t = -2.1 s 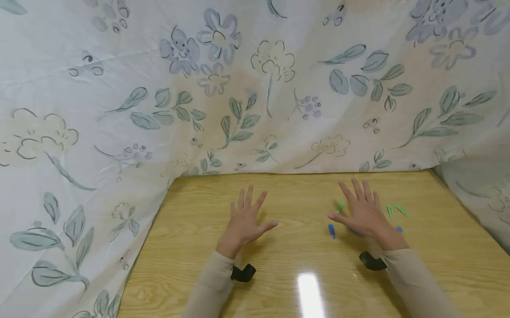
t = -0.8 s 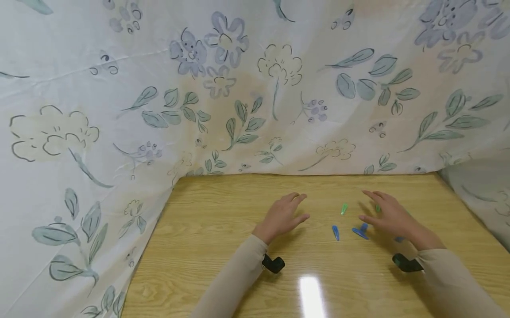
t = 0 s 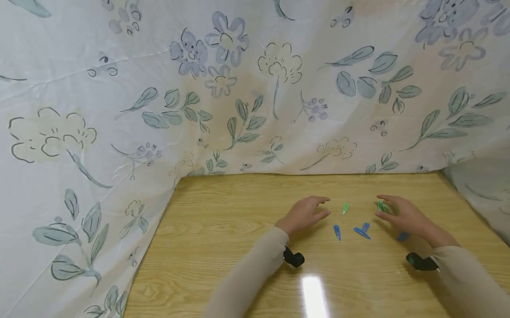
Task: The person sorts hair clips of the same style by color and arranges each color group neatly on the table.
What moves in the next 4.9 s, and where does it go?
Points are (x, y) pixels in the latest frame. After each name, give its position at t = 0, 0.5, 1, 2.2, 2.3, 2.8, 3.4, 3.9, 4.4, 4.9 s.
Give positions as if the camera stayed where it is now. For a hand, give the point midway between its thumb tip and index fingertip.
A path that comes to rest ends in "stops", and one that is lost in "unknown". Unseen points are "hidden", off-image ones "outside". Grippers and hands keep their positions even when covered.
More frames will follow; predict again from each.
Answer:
green snap hair clip: (346, 208) (346, 208) (345, 206) (349, 207) (349, 207) (347, 206) (337, 205) (329, 206) (320, 208) (306, 208)
left hand: (333, 207) (347, 206) (346, 205) (354, 208) (354, 208) (352, 205) (342, 205) (334, 206) (324, 208) (311, 208)

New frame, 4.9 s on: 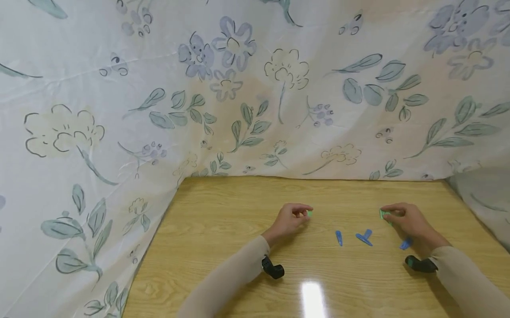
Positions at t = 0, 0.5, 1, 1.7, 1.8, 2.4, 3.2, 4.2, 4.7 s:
green snap hair clip: (309, 214) (290, 212) (276, 214) (267, 214) (267, 214) (264, 214) stops
left hand: (314, 214) (294, 213) (280, 215) (272, 216) (271, 215) (268, 215) (265, 212) stops

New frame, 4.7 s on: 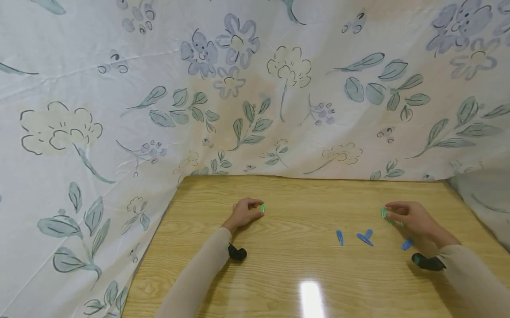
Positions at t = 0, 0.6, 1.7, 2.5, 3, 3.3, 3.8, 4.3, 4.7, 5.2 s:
green snap hair clip: hidden (388, 217) (389, 218) (385, 212) (375, 208) (365, 206) (346, 203) (325, 207) (313, 212) (305, 210)
right hand: (389, 211) (392, 217) (392, 219) (386, 209) (374, 207) (365, 204) (345, 202) (326, 207) (314, 211) (307, 209)

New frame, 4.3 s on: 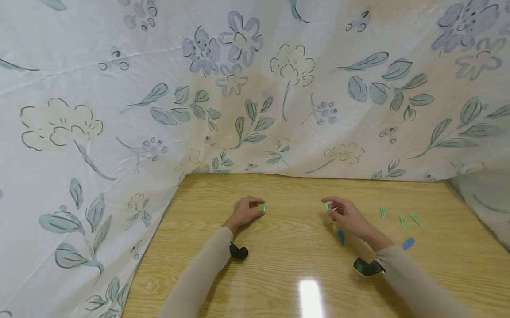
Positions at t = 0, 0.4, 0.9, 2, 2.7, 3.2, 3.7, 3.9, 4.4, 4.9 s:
green snap hair clip: (326, 207) (314, 211) (306, 209) (283, 208) (273, 206) (268, 207) (267, 209) (268, 210) (268, 207) (270, 206)
right hand: (327, 206) (315, 210) (308, 208) (284, 208) (273, 206) stops

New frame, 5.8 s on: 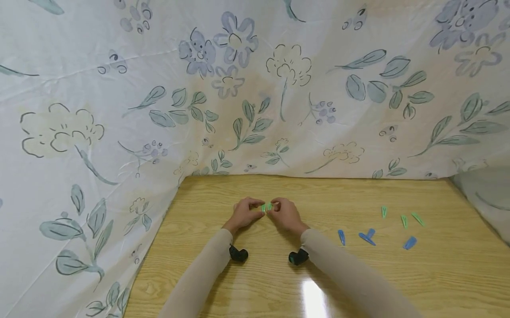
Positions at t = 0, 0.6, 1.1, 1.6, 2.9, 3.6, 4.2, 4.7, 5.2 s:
right hand: (271, 207) (277, 200) (296, 199) (316, 195) (374, 196) (389, 209) (387, 211) (385, 211) (383, 209)

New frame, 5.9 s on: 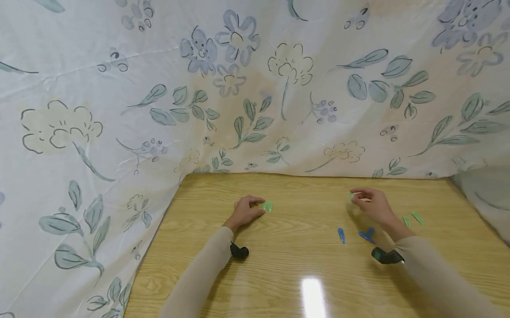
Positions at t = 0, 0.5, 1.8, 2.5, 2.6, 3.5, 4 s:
green snap hair clip: (352, 196) (324, 203) (281, 208) (276, 207) stops
right hand: (354, 195) (326, 201) (283, 208) (278, 209) stops

